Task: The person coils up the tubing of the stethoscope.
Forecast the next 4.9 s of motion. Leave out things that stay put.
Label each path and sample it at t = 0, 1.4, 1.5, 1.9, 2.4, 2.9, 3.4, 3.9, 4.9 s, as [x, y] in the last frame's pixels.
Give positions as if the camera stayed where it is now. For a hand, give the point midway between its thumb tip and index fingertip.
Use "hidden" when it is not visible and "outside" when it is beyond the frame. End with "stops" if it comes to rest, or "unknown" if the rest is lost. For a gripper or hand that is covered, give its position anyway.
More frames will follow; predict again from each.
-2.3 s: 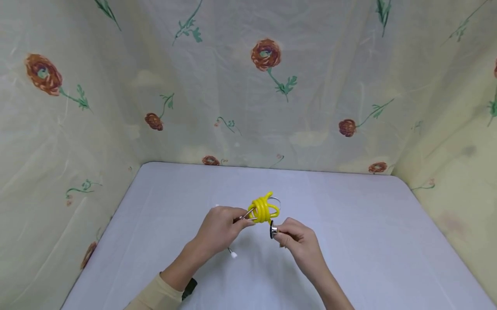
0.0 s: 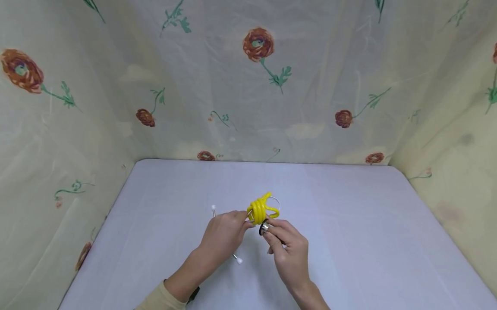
stethoscope with yellow tubing: [259, 211] [256, 222] [256, 223] [257, 226] [261, 228] [261, 227] [258, 226] [259, 228] [262, 233]
left hand: [259, 219] [269, 218] [270, 219] [271, 222] [273, 224] [272, 224] [270, 223] [272, 226] [275, 231]
right hand: [270, 225] [277, 236] [278, 236] [280, 235] [280, 232] [282, 230] [285, 224] [284, 213] [282, 220]

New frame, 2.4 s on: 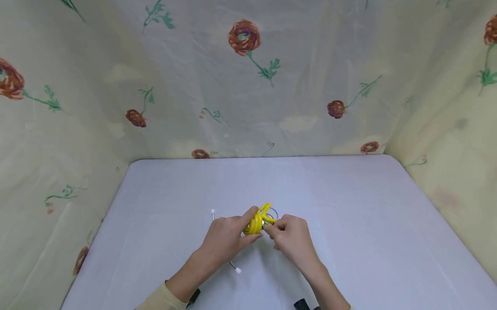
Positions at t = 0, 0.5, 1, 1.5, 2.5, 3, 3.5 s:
right hand: [275, 227] [277, 225] [280, 218] [278, 207] [277, 215] [282, 213] [284, 215]

